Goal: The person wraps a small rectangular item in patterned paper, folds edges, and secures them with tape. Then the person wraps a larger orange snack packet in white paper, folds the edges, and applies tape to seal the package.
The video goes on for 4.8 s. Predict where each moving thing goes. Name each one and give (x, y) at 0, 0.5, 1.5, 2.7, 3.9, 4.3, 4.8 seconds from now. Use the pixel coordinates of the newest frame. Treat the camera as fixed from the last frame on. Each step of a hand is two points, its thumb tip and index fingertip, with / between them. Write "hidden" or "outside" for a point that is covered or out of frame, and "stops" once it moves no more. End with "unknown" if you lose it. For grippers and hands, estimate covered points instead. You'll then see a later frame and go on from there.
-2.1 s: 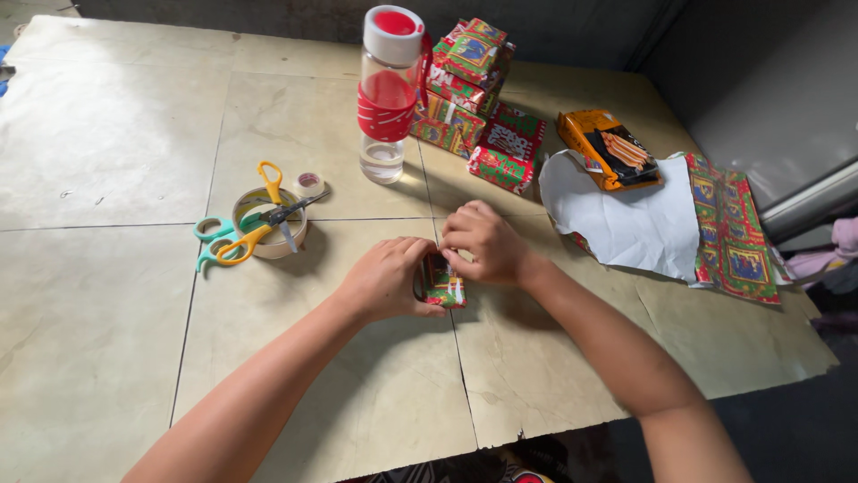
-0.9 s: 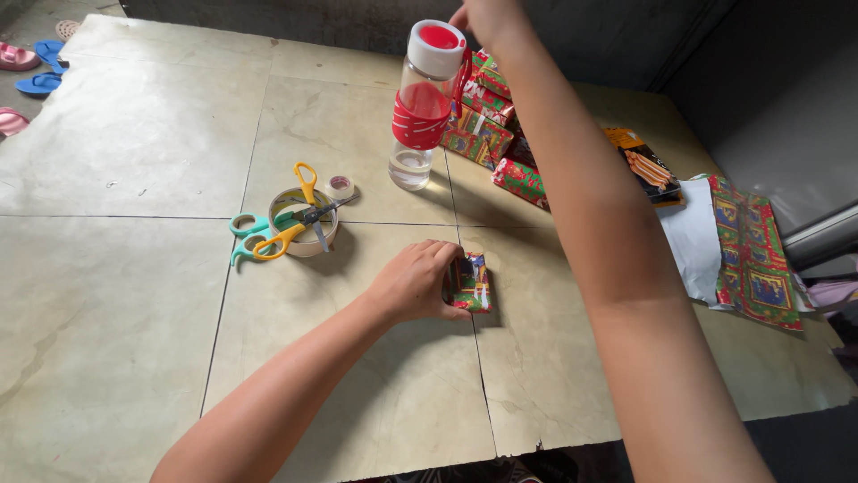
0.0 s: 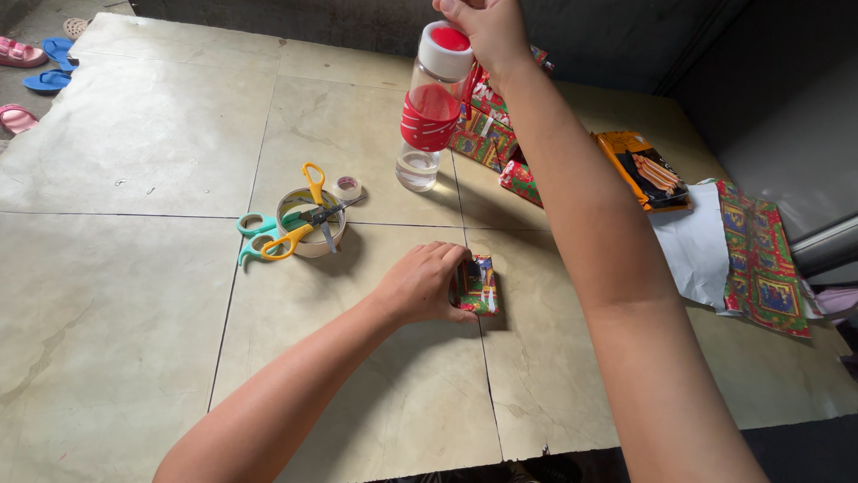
strip of clear tape: hidden hidden (480, 253) hidden (471, 245) (467, 251) (459, 263)
left hand: (472, 323)/(465, 260) (473, 322)/(465, 259) (467, 322)/(463, 259) (452, 325)/(447, 266) (457, 326)/(456, 260) stops

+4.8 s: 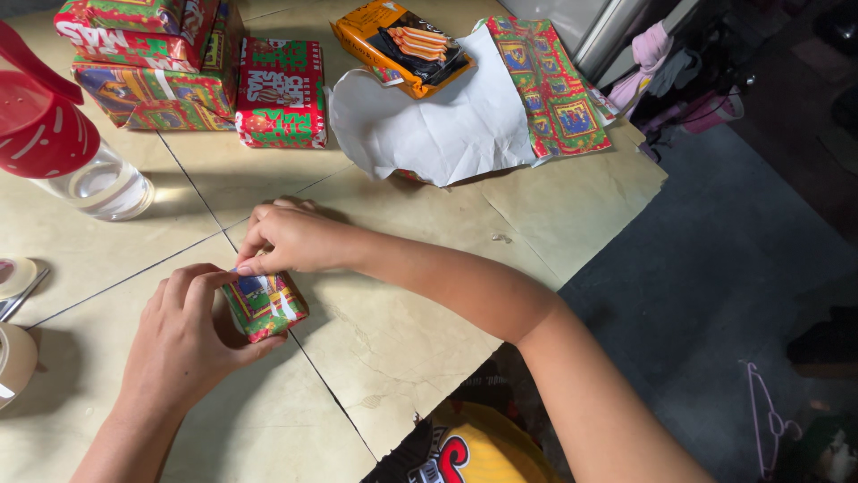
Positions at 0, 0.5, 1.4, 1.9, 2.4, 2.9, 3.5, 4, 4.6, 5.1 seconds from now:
small gift wrapped in patterned paper: (267, 303) (269, 298) (271, 114) (273, 69) stops
white-backed wrapping paper sheet: (436, 117) (436, 117) (436, 117) (436, 117) (442, 111) (429, 170) (364, 304) (363, 310) (361, 303) (345, 287)
orange and black snack packet: (402, 48) (402, 48) (402, 48) (402, 48) (402, 48) (389, 90) (375, 126) (372, 119) (383, 104) (392, 96)
left hand: (276, 344)/(224, 271) (277, 343)/(224, 269) (256, 307)/(218, 249) (255, 309)/(228, 253) (255, 311)/(234, 257) (262, 315)/(237, 257) (225, 326)/(244, 313) (216, 329)/(242, 321) (220, 322)/(224, 298) (197, 313)/(192, 288)
right hand: (246, 276)/(246, 266) (256, 292)/(240, 267) (297, 97)/(294, 90) (319, 61)/(315, 33) (363, 160)/(346, 110) (359, 242)/(314, 217) (328, 431)/(255, 393) (364, 182)/(359, 120) (386, 139)/(373, 108) (415, 102)/(407, 88)

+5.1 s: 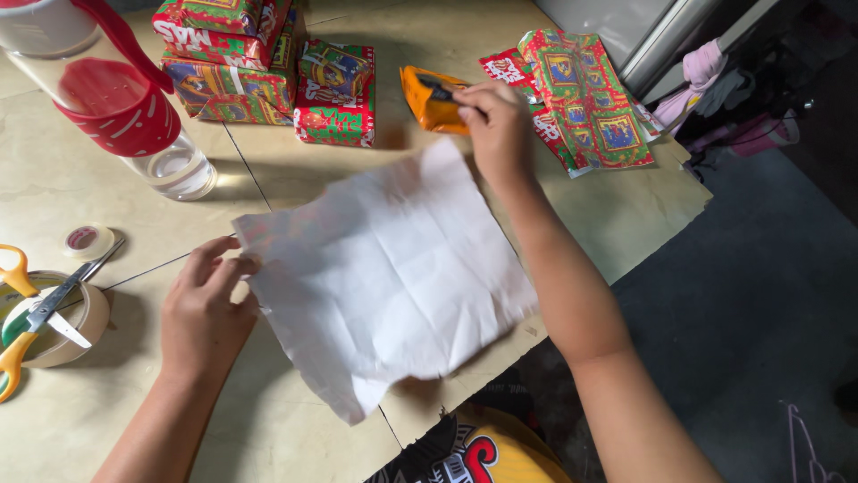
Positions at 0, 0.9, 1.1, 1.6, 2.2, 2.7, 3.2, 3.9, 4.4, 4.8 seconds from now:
white-backed wrapping paper sheet: (389, 275) (324, 279) (325, 279) (331, 288) (304, 296) stops
orange and black snack packet: (445, 102) (334, 231) (334, 230) (342, 255) (344, 255) (336, 254) (327, 240) (313, 232) (314, 230) (313, 225)
left hand: (252, 289)/(252, 265) (197, 263)/(191, 253) (198, 262)/(191, 251) (205, 258)/(193, 248) (259, 302)/(245, 270) (303, 338)/(319, 325) (284, 316)/(290, 297) (291, 316)/(297, 304) (291, 309)/(293, 305) (298, 298)/(291, 284)
right hand: (465, 108)/(460, 95) (363, 282)/(342, 250) (349, 262)/(333, 212) (356, 268)/(340, 235) (360, 222)/(353, 176) (361, 213)/(346, 180) (363, 347)/(365, 301) (364, 288)/(359, 281) (384, 281)/(383, 270) (379, 276)/(386, 262)

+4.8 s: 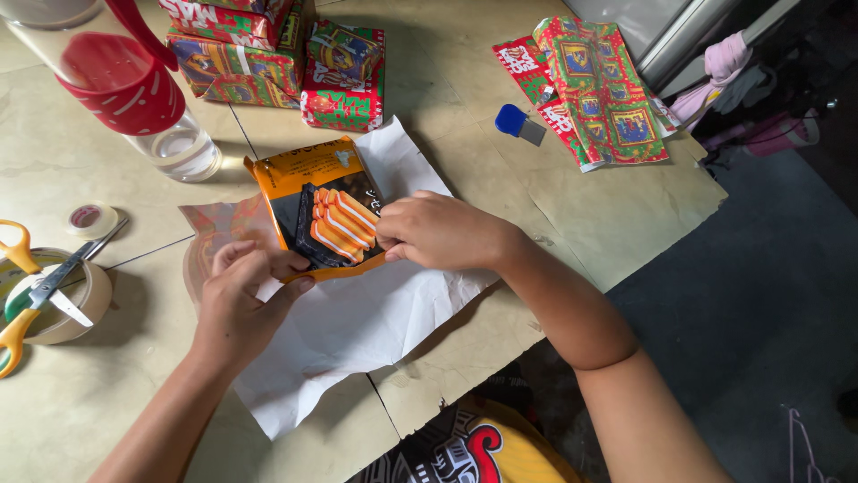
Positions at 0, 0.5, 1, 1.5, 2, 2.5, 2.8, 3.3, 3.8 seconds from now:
orange and black snack packet: (323, 209) (316, 209) (316, 206) (307, 205) (301, 208) (298, 210) (297, 209) (289, 208) (284, 205)
left hand: (306, 283)/(298, 269) (301, 281)/(318, 266) (299, 285)/(317, 262) (299, 281)/(311, 260) (302, 289)/(298, 253) (294, 301)/(323, 258) (302, 299)/(317, 278) (284, 286)/(288, 275) (288, 276)/(282, 270)
right hand: (388, 263)/(396, 250) (377, 249)/(393, 239) (370, 244)/(390, 243) (371, 248)/(398, 229) (384, 242)/(381, 234) (384, 256)/(322, 249) (370, 263)/(336, 265) (363, 252)/(328, 250) (358, 253)/(336, 242)

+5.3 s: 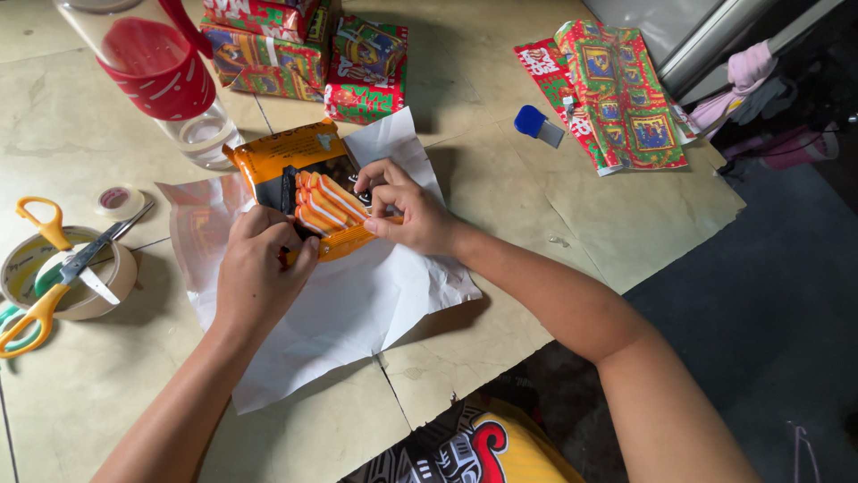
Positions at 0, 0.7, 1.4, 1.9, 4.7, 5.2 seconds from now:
left hand: (315, 243)/(295, 251) (313, 249)/(326, 234) (324, 268)/(335, 242) (320, 260)/(329, 245) stops
right hand: (368, 227)/(386, 224) (369, 226)/(384, 212) (381, 227)/(371, 229) (386, 227)/(371, 228) unknown

